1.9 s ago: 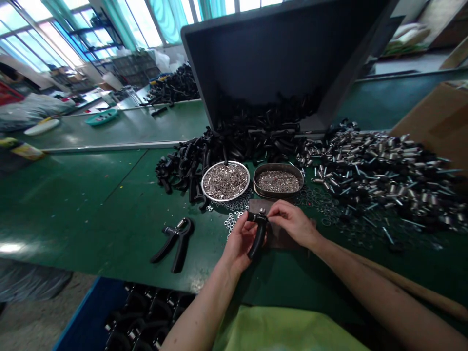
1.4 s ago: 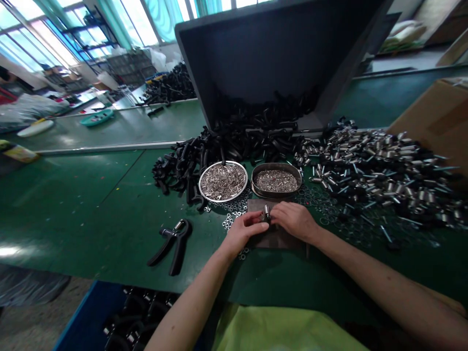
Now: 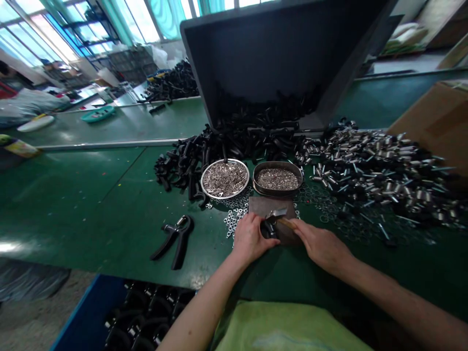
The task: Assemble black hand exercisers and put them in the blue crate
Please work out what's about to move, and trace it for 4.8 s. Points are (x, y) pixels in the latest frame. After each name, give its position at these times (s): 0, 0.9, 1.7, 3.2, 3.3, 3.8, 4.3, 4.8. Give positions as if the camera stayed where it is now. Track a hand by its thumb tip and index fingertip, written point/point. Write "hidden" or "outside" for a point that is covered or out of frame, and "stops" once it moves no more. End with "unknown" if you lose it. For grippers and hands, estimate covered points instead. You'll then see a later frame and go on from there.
black exerciser handle with metal spring: (268, 229) (264, 228) (274, 239) (284, 253) (283, 251) (278, 249) (277, 259) (279, 259)
black hooked exerciser handle: hidden hidden (184, 182) (261, 230) (258, 230) (257, 235) (257, 241) (257, 243)
hammer with wooden handle: (325, 248) (369, 258) stops
left hand: (278, 242)/(266, 222) (276, 232)/(273, 222) (192, 182)/(186, 180) (295, 253)/(278, 232) (287, 248)/(274, 230) (284, 257)/(265, 212) (282, 262)/(265, 219) (278, 261)/(263, 222)
right hand: (299, 231)/(290, 228) (273, 221)/(268, 219) (276, 228)/(275, 224) (287, 239)/(281, 238) (285, 246)/(279, 237) (267, 232)/(268, 240) (272, 235)/(272, 238) (268, 236)/(270, 236)

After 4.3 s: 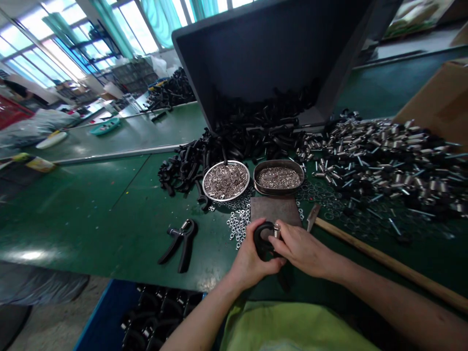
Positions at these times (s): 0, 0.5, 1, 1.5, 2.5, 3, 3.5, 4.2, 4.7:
black exerciser handle with metal spring: (281, 260) (282, 260) (277, 245) (274, 242) stops
black hooked exerciser handle: (260, 242) (260, 244) (257, 238) (256, 236) (258, 228) (263, 218) (259, 225) stops
hammer with wooden handle: (376, 255) (376, 255) (376, 255) (376, 255) (376, 255) (376, 255) (357, 248) (324, 236) (337, 241)
left hand: (284, 263)/(265, 220) (280, 262)/(264, 223) (267, 222)/(262, 207) (226, 187)/(227, 187) (262, 224)/(262, 227) (269, 227)/(266, 227) (257, 241)/(267, 224) stops
right hand: (273, 236)/(274, 239) (269, 237)/(272, 237) (268, 218)/(277, 221) (235, 183)/(236, 185) (232, 182)/(232, 182) (269, 205)/(271, 209) (278, 215)/(275, 208) (297, 221)/(283, 211) (303, 223)/(293, 212)

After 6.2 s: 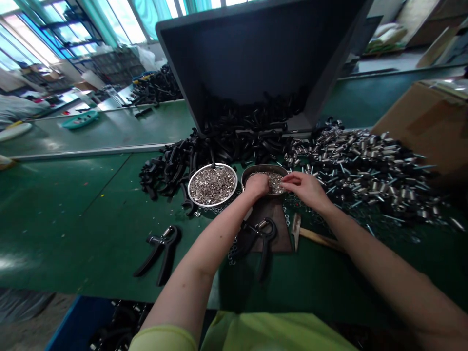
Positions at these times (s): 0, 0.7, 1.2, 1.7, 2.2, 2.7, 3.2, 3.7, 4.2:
black exerciser handle with metal spring: (248, 241) (248, 241) (248, 241) (257, 233) stops
left hand: (267, 186)/(267, 187) (268, 192)/(269, 190) (267, 186)/(264, 188) (264, 236)/(261, 236) stops
right hand: (281, 185)/(281, 182) (269, 218)/(268, 220) stops

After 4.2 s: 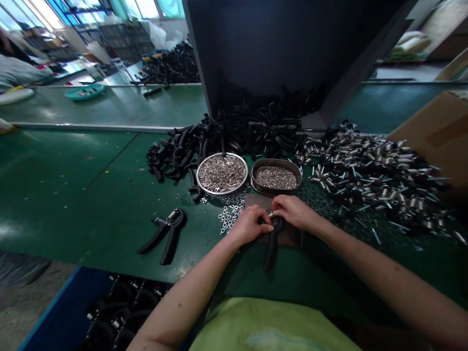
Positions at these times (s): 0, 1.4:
left hand: (272, 228)/(269, 225) (258, 240)/(270, 225)
right hand: (276, 212)/(275, 213) (308, 227)/(299, 219)

